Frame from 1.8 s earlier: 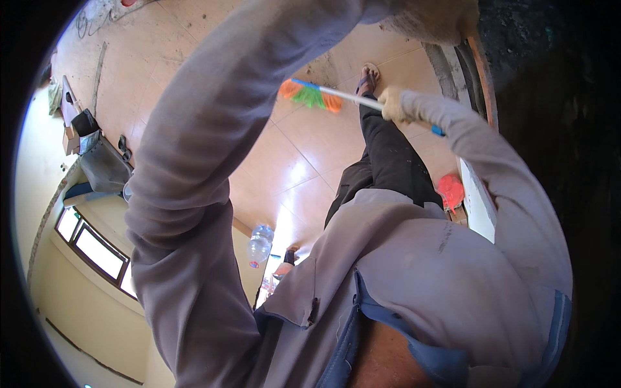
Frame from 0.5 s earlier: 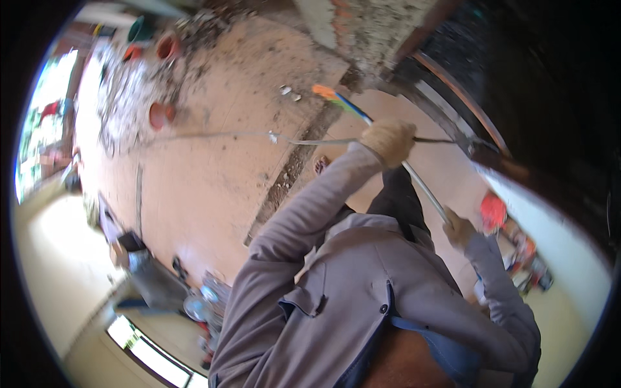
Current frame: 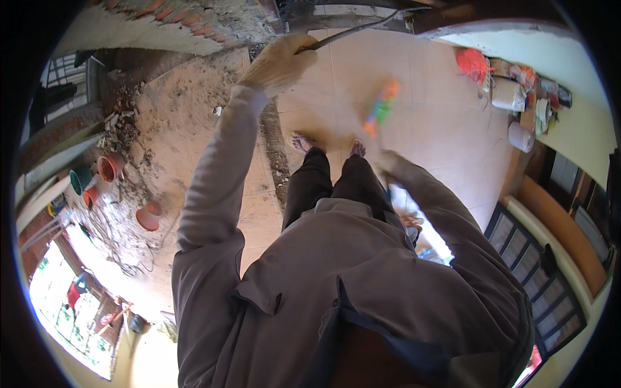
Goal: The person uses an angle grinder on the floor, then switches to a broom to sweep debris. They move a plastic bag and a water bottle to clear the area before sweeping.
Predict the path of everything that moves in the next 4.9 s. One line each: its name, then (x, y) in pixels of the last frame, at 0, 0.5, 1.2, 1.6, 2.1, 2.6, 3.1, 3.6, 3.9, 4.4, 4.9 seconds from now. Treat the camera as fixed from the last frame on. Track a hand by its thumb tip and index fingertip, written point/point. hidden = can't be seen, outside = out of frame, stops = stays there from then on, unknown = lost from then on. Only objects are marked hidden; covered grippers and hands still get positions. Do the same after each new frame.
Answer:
broom with orange and green bristles: (379, 136) (322, 123) (287, 129) (378, 100) (334, 112) (384, 198) (303, 170) (381, 246) (298, 207) (348, 298) (351, 324)
long black power cable: (320, 44) (319, 58) (331, 78) (354, 97) (219, 250) stops
left hand: (312, 53)/(313, 49) (315, 67)/(317, 68) (325, 91)/(331, 86) (359, 105)/(360, 95) (387, 18)/(380, 5) (410, 237)/(407, 233) (468, 198)/(465, 193) (423, 244)/(419, 240) (435, 242)/(433, 238) (429, 232)/(426, 225) (420, 295)/(418, 291)
right hand: (368, 161)/(376, 166) (360, 186)/(356, 173) (316, 162)/(312, 157) (384, 141)/(385, 141) (431, 117)/(433, 118) (403, 169)/(403, 166) (337, 140)/(334, 140) (386, 227)/(385, 224) (312, 187)/(312, 182) (347, 289)/(347, 284) (352, 318)/(352, 318)

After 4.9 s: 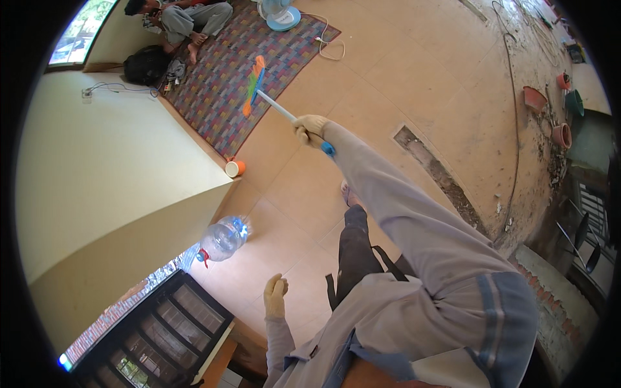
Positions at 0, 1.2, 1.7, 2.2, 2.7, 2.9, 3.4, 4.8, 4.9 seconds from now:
broom with orange and green bristles: (279, 109) (318, 190) (460, 211) (332, 101) (440, 61) outside (447, 71) (446, 42) (471, 72)
left hand: (282, 282)/(283, 276) (253, 275)/(253, 268) (263, 278)/(264, 274) (220, 134)/(225, 129) (246, 146)/(249, 146) (252, 102)/(254, 103) (261, 75)/(264, 78) (332, 16)/(334, 20) outside/(350, 3)
right hand: (294, 124)/(298, 127) (336, 215)/(337, 215) (451, 259)/(449, 252) (350, 132)/(348, 133) (444, 107)/(442, 101) (384, 22)/(384, 23) (449, 98)/(447, 97) (443, 68)/(441, 65) (470, 93)/(467, 89)

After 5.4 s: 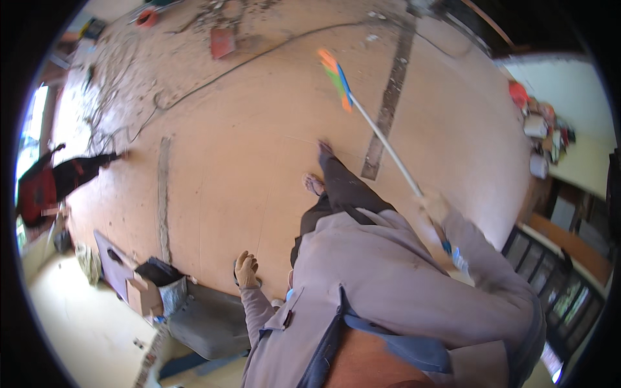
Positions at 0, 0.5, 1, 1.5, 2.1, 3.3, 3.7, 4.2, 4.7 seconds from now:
broom with orange and green bristles: (382, 141) (368, 117) (400, 123) (361, 79) (353, 108) (385, 171) (417, 126) (411, 92) (418, 83)
left hand: (249, 257)/(249, 251) (215, 174)/(217, 168) (223, 102)/(226, 102) (224, 35)/(229, 37) (239, 34)/(241, 38) (306, 82)/(307, 86) (407, 159)/(399, 166) (412, 128)/(409, 131) (430, 118)/(428, 118)
right hand: (412, 197)/(411, 196) (354, 126)/(362, 136) (381, 173)/(379, 171) (339, 117)/(342, 121) (317, 139)/(322, 141) (363, 202)/(363, 201) (405, 186)/(402, 180) (435, 133)/(428, 132) (457, 127)/(445, 125)

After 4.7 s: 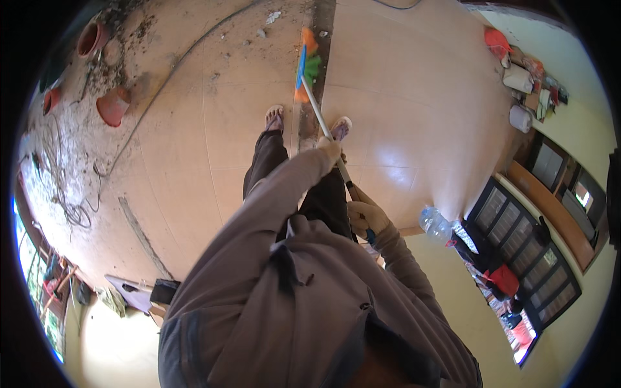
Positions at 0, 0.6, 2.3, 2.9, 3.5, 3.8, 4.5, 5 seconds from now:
broom with orange and green bristles: (317, 113) (339, 77) (349, 107) (375, 127) (382, 147) (371, 142) (372, 120) (383, 96)
left hand: (344, 147)/(342, 148) (360, 100)/(358, 104) (382, 150)/(378, 151) (398, 171)/(397, 173) (408, 182)/(407, 186) (389, 161)/(389, 165) (381, 137)/(383, 141) (404, 133)/(404, 138)
right hand: (355, 210)/(346, 193) (398, 163)/(387, 148) (425, 220)/(413, 209) (434, 233)/(424, 221) (450, 243)/(440, 228) (442, 202)/(437, 207) (436, 201)/(429, 203) (449, 219)/(440, 201)

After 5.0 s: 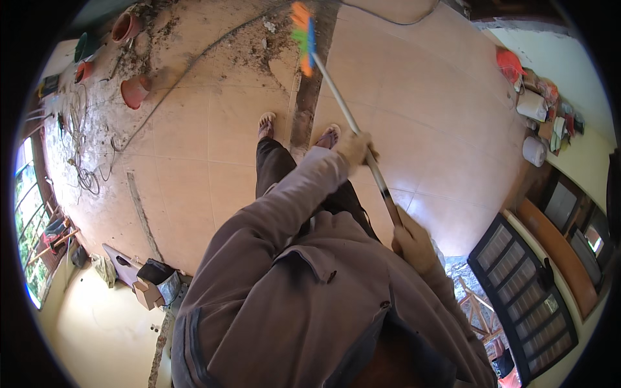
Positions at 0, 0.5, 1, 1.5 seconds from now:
broom with orange and green bristles: (336, 94) (304, 82) (277, 84) (251, 86)
left hand: (368, 137)/(368, 142) (336, 131)/(337, 138) (305, 138)/(304, 142) (279, 139)/(278, 145)
right hand: (398, 230)/(393, 209) (348, 216)/(348, 201) (292, 208)/(298, 196) (271, 216)/(276, 201)

